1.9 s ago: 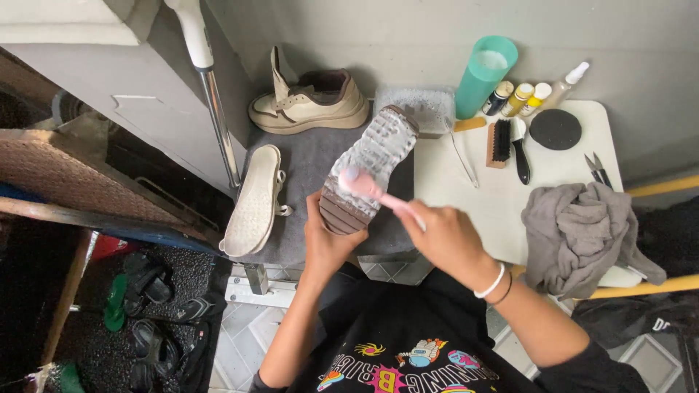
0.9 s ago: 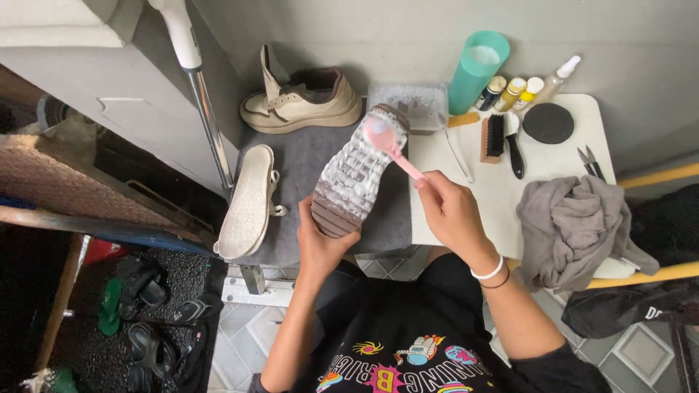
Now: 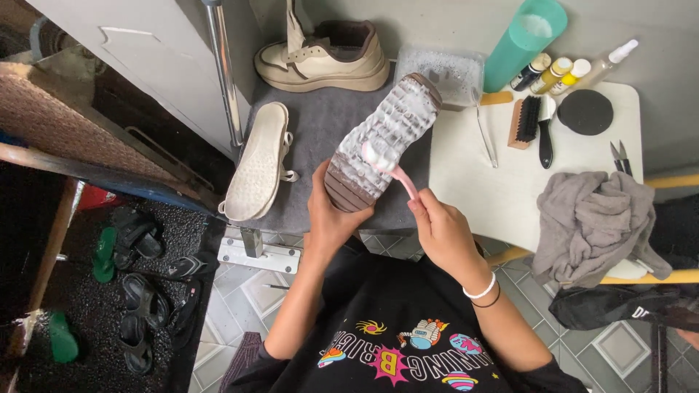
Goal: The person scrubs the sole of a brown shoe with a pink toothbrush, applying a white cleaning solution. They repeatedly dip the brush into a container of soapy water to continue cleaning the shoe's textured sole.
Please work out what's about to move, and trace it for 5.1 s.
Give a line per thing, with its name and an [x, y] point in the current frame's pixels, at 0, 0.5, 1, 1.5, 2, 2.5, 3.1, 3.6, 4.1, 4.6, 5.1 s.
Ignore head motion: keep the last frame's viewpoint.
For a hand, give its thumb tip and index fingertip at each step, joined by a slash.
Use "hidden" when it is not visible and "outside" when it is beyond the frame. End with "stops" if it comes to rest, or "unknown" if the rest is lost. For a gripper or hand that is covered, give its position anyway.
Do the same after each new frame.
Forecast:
pink toothbrush-style brush: [398, 174] [401, 154] [399, 174] [407, 179] [412, 181] [396, 157] [396, 163] [408, 172] [406, 162] [401, 153] [393, 140]
right hand: [415, 203]/[415, 214] [419, 181]/[422, 200] [421, 199]/[428, 216] [426, 208]/[433, 223] [430, 210]/[435, 225] [414, 183]/[418, 193] [418, 190]/[426, 204] [432, 196]/[437, 212] [429, 188]/[435, 204] [424, 178]/[431, 190] [413, 165]/[420, 179]

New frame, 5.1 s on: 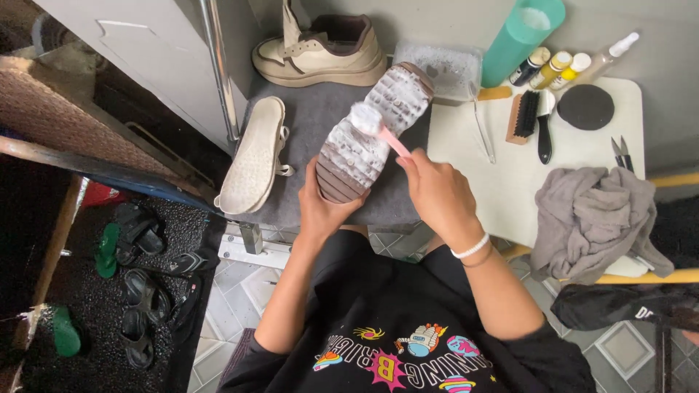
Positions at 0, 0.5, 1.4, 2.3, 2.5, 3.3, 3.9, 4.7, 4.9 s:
pink toothbrush-style brush: [386, 133] [382, 122] [392, 116] [409, 117] [418, 125] [437, 109] [418, 138] [400, 187] [431, 129]
left hand: [368, 192]/[323, 153] [367, 190]/[320, 151] [367, 193]/[320, 152] [365, 189]/[318, 151] [367, 191]/[321, 154] [375, 188]/[324, 150] [382, 186]/[328, 147] [392, 192]/[336, 148] [390, 191]/[334, 148]
right hand: [406, 158]/[413, 173] [401, 144]/[412, 164] [409, 141]/[419, 163] [425, 144]/[436, 167] [439, 153]/[448, 172] [465, 132]/[452, 121] [449, 171]/[434, 155] [437, 210]/[419, 195] [465, 156]/[448, 144]

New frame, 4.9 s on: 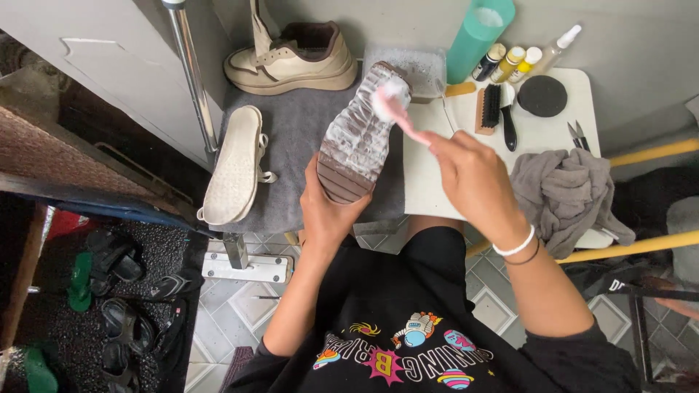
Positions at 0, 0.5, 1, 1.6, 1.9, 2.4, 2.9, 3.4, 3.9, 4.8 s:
beige sneaker with brown soapy sole: [362, 133] [361, 132] [369, 133] [344, 136] [344, 136] [343, 135] [340, 135] [343, 136] [335, 135] [357, 133]
pink toothbrush-style brush: [405, 123] [418, 104] [404, 132] [423, 89] [420, 103] [445, 113] [442, 99] [433, 89] [405, 108] [417, 100]
left hand: [373, 186]/[315, 150] [374, 186]/[316, 148] [382, 187]/[326, 149] [356, 192]/[301, 165] [357, 191]/[301, 163] [355, 191]/[300, 165] [353, 191]/[297, 163] [352, 194]/[296, 163] [347, 191]/[292, 162] [365, 185]/[309, 143]
right hand: [439, 146]/[422, 136] [437, 131]/[430, 118] [425, 159]/[415, 146] [437, 117]/[436, 104] [432, 134]/[433, 119] [464, 150]/[458, 129] [466, 122]/[457, 111] [445, 116]/[443, 100] [417, 147]/[417, 125] [436, 124]/[429, 115]

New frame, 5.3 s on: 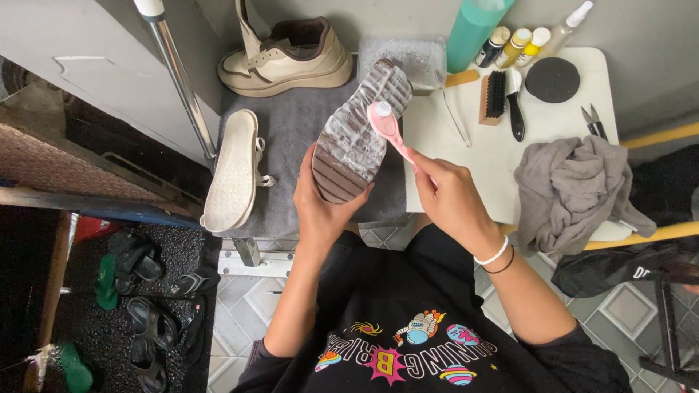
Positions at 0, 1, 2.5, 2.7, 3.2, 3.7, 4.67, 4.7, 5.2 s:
beige sneaker with brown soapy sole: [359, 131] [355, 136] [355, 134] [352, 136] [349, 133] [346, 131] stops
pink toothbrush-style brush: [395, 139] [380, 139] [370, 133] [384, 105] [396, 99] [370, 158] [404, 83] [403, 86] [387, 96]
left hand: [371, 186]/[311, 142] [364, 189]/[308, 146] [357, 192]/[306, 150] [358, 193]/[306, 151] [353, 191]/[300, 152] stops
right hand: [419, 168]/[408, 152] [404, 162]/[393, 152] [400, 153]/[382, 141] [404, 127]/[389, 117] [421, 118]/[407, 107] [406, 175]/[383, 160] [417, 116]/[408, 108] [421, 107]/[414, 99] [412, 115]/[397, 105]

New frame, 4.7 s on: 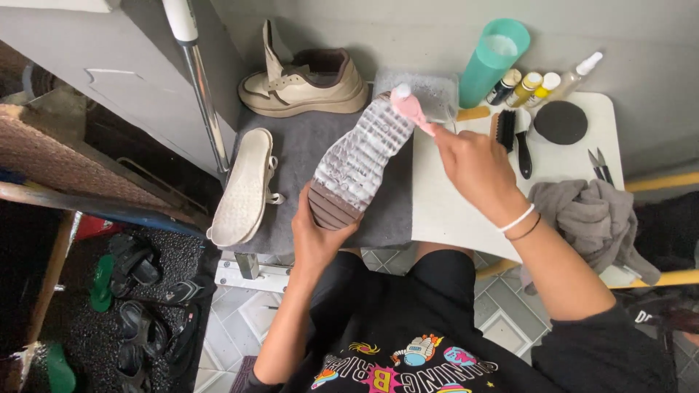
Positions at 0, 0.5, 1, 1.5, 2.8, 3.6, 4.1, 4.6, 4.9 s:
beige sneaker with brown soapy sole: [359, 162] [358, 159] [361, 158] [362, 158] [392, 173] [395, 172] [396, 172] [379, 159] [377, 157]
pink toothbrush-style brush: [421, 120] [405, 128] [373, 167] [375, 160] [450, 135] [436, 146] [427, 168] [438, 135] [422, 139]
left hand: [366, 216]/[314, 175] [361, 214]/[312, 173] [362, 214]/[314, 174] [364, 213]/[315, 172] [374, 225]/[353, 181] [377, 223]/[357, 180] [372, 224]/[355, 180] [370, 210]/[334, 160] [371, 210]/[334, 160]
right hand: [437, 141]/[431, 133] [427, 149]/[413, 137] [393, 182]/[381, 169] [394, 185]/[380, 167] [480, 152]/[462, 148] [465, 155]/[445, 151] [460, 172]/[437, 163] [451, 160]/[448, 144] [436, 162]/[431, 146]

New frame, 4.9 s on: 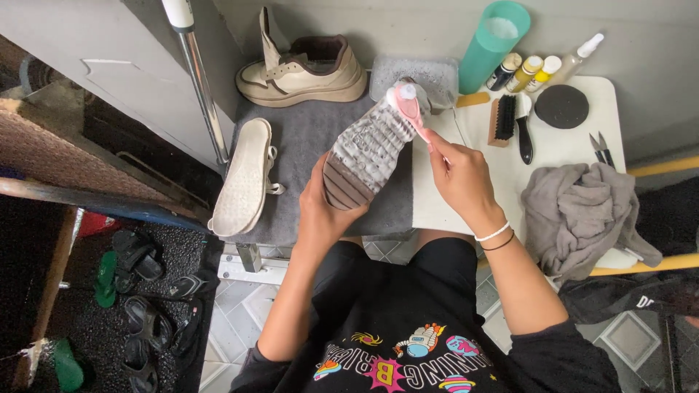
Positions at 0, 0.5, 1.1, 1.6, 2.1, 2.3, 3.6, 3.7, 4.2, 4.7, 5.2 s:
beige sneaker with brown soapy sole: [374, 145] [376, 146] [375, 145] [349, 143] [336, 141] [334, 140] [340, 140] [339, 139] [324, 154] [322, 151] [324, 166]
pink toothbrush-style brush: [419, 127] [404, 151] [391, 183] [452, 116] [415, 116] [422, 128] [421, 121] [426, 123] [431, 148] [414, 161] [418, 144]
left hand: [370, 198]/[331, 149] [373, 199]/[330, 150] [372, 200]/[329, 151] [357, 197]/[304, 166] [345, 191]/[297, 168] [344, 190]/[296, 167] [348, 192]/[291, 160] [346, 193]/[290, 158] [324, 187]/[278, 161] [271, 175]/[268, 153] [260, 204]/[253, 170]
right hand: [433, 149]/[428, 134] [423, 176]/[413, 160] [417, 206]/[401, 186] [462, 147]/[460, 129] [421, 152]/[425, 131] [430, 165]/[434, 145] [437, 154]/[428, 140] [442, 157]/[435, 142] [446, 186]/[439, 168] [429, 193]/[425, 174] [438, 169]/[431, 154]

